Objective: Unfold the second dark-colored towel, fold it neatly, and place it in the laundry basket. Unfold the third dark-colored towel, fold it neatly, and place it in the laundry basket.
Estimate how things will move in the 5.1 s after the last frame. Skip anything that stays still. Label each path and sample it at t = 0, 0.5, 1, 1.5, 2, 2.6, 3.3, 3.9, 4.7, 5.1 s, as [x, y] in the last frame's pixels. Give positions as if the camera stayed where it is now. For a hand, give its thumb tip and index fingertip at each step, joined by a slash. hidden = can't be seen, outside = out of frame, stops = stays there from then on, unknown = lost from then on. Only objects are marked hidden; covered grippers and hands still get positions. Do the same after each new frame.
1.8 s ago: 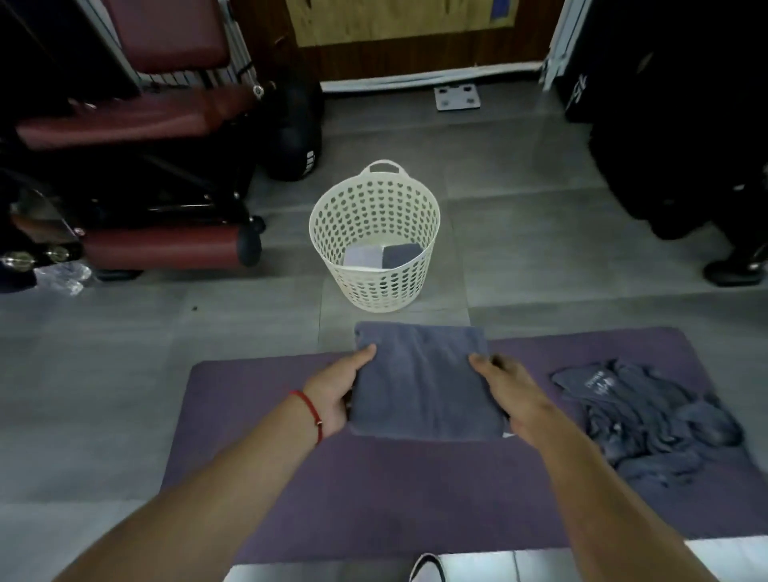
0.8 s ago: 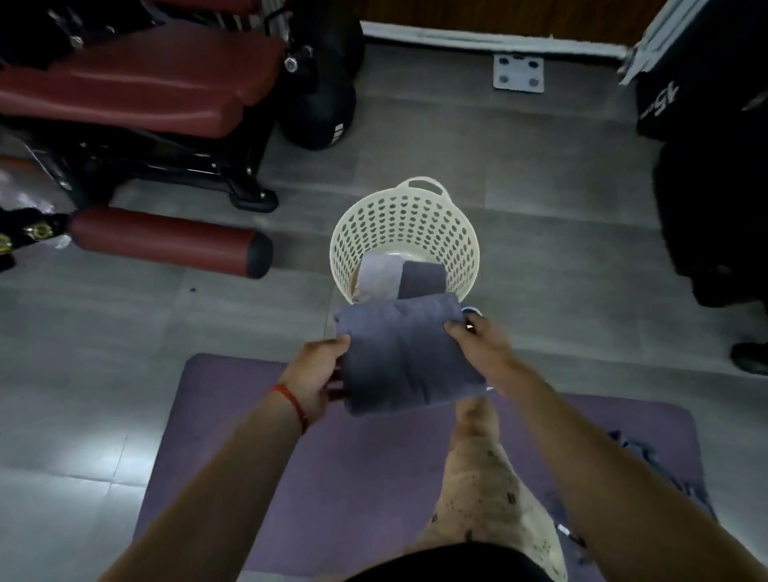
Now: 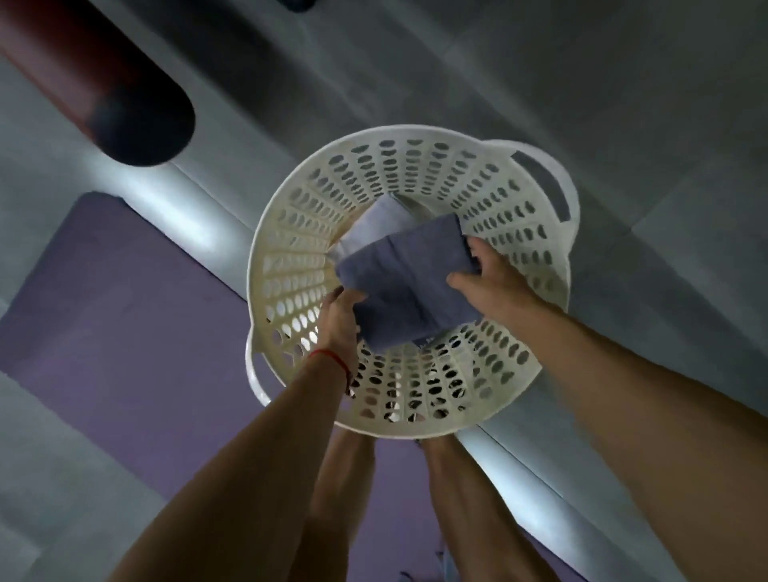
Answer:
small folded dark gray towel: [409, 281] [372, 244] [374, 244] [374, 248] [374, 248] [374, 248] [374, 248] [374, 248] [374, 248] hidden
left hand: [367, 293]/[363, 284] [353, 271]/[355, 268] [377, 281]/[351, 242] [377, 284]/[357, 249] unknown
right hand: [445, 278]/[457, 244] [400, 218]/[400, 198] [413, 250]/[381, 212] [395, 247]/[386, 220] outside/[167, 514] outside outside outside outside outside

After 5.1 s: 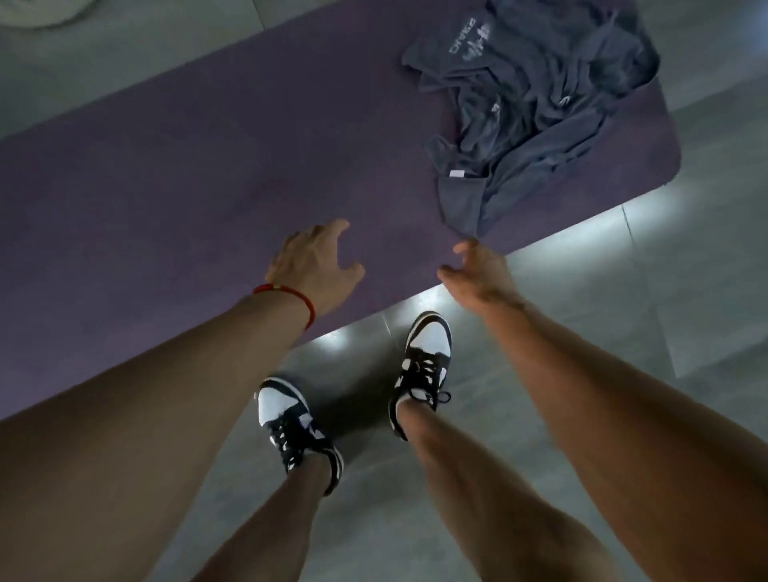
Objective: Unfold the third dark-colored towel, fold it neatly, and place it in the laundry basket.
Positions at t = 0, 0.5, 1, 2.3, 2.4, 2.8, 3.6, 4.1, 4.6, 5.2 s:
dark gray towel with white logo: [534, 162] [519, 171] [369, 205] [250, 196] [247, 200] [207, 277] [189, 275] [165, 283] [147, 290] [118, 306]
left hand: [359, 259]/[345, 219] [328, 228]/[326, 190] [258, 191]/[278, 194] [187, 281]/[181, 246] [171, 288]/[182, 260] [140, 363]/[145, 341] [177, 333]/[174, 337] [142, 376]/[134, 371] [98, 402]/[105, 400] [20, 436]/[28, 432]
right hand: [446, 268]/[459, 250] [445, 202]/[455, 188] [281, 201]/[269, 184] [244, 246]/[235, 234] [240, 235]/[233, 233] [196, 277]/[204, 276] [47, 233]/[51, 229] [3, 207]/outside outside outside

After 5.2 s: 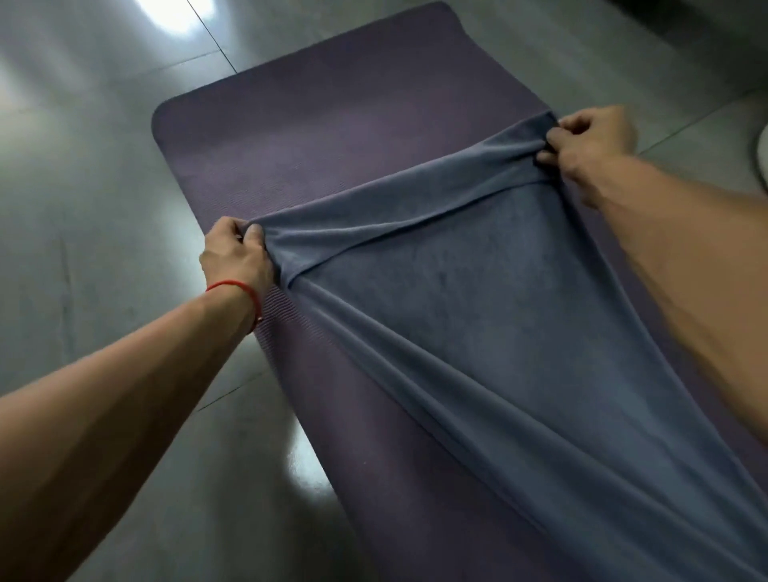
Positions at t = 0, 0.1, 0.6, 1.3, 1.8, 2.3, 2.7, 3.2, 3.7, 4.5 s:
dark gray towel with white logo: [552, 384] [531, 357] [473, 321] [505, 312] [541, 368] [622, 369] [653, 485] [639, 490] [695, 564] outside
left hand: [249, 221]/[254, 229] [242, 200]/[246, 207] [261, 176]/[248, 180] [269, 171]/[254, 174] [489, 376]/[507, 345] outside outside outside outside outside
right hand: [551, 133]/[551, 133] [536, 119]/[531, 122] [445, 153]/[459, 106] [501, 332]/[511, 294] outside/[661, 565] outside outside outside outside outside

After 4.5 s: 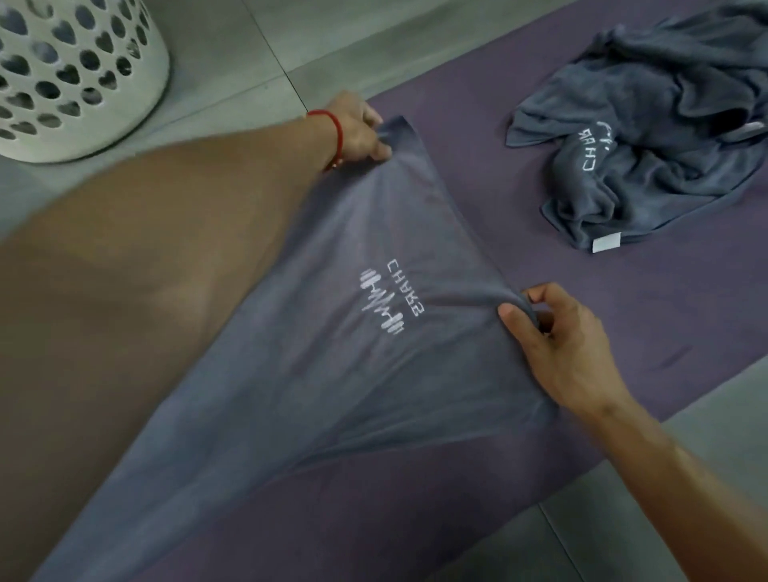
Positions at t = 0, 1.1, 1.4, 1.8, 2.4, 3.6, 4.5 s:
dark gray towel with white logo: [288, 384] [178, 425] [184, 428] [150, 465] [197, 424] [188, 418] [196, 415]
left hand: [386, 156]/[379, 143] [284, 386]/[288, 340] [161, 563]/[154, 501] outside [80, 460]/[38, 431] [84, 464]/[47, 432] [258, 350]/[240, 306]
right hand: [503, 304]/[517, 313] [506, 332]/[506, 301] [313, 457]/[270, 425] [250, 574]/[238, 559] [90, 341]/[95, 308] [226, 230]/[235, 216] [391, 162]/[418, 144]

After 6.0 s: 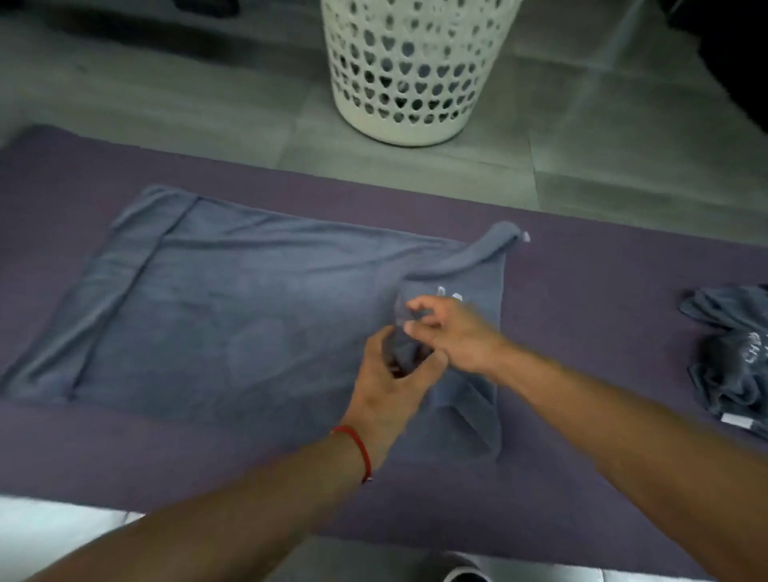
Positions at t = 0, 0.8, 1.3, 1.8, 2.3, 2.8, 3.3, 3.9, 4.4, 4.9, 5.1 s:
dark gray towel with white logo: [288, 318] [282, 331] [257, 337] [239, 324] [242, 309] [244, 308] [219, 306] [199, 313] [187, 309] [229, 268] [251, 266]
left hand: [442, 362]/[411, 334] [254, 407]/[255, 409] [103, 393]/[105, 393] outside/[8, 367] [23, 371]/[12, 369] [22, 374]/[13, 367] [14, 371]/[2, 373] [17, 387]/outside outside [79, 202]/[86, 214] [116, 197]/[116, 210]
right hand: [405, 327]/[402, 311] [383, 302]/[386, 288] [261, 186]/[268, 194] [173, 183]/[164, 167] [159, 235]/[160, 204] [178, 241]/[184, 208] [325, 400]/[356, 382] [342, 433]/[353, 440] [371, 378]/[353, 368] [369, 234]/[372, 251] [371, 231]/[373, 249]

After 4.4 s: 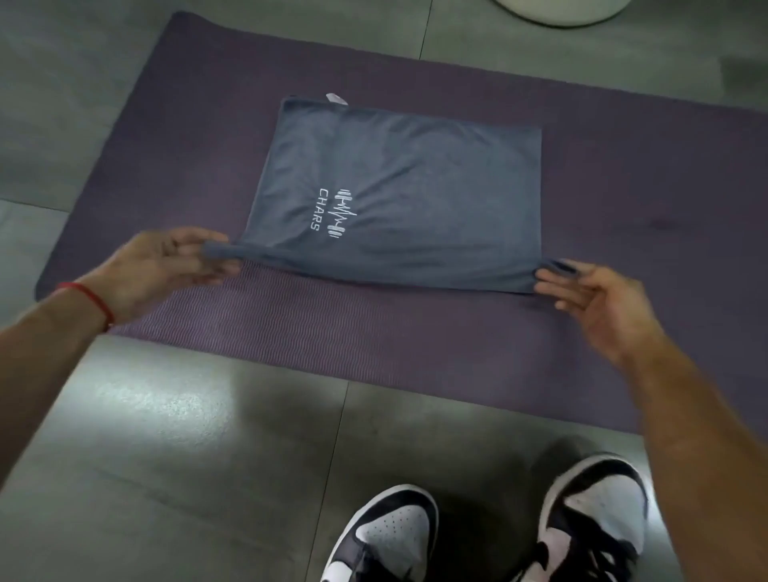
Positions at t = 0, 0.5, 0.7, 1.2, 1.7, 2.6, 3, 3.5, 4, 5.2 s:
dark gray towel with white logo: [402, 202] [405, 166] [408, 168] [410, 169] [410, 162] [405, 162] [373, 132] [359, 156] [359, 156] [417, 194]
left hand: [212, 269]/[230, 256] [260, 94]/[267, 107] [278, 91]/[273, 107] [287, 95]/[277, 106] [267, 162]/[252, 151] [480, 189]/[475, 153] [364, 140]/[391, 160] [364, 189]/[361, 170] [429, 231]/[410, 180] [435, 237]/[428, 225]
right hand: [575, 277]/[554, 267] [558, 127]/[560, 148] [541, 128]/[541, 149] [536, 129]/[547, 144] [528, 204]/[544, 219] [535, 193]/[539, 203] [388, 136]/[399, 139] [494, 153]/[486, 143] [430, 145]/[436, 123] [502, 159]/[506, 154]

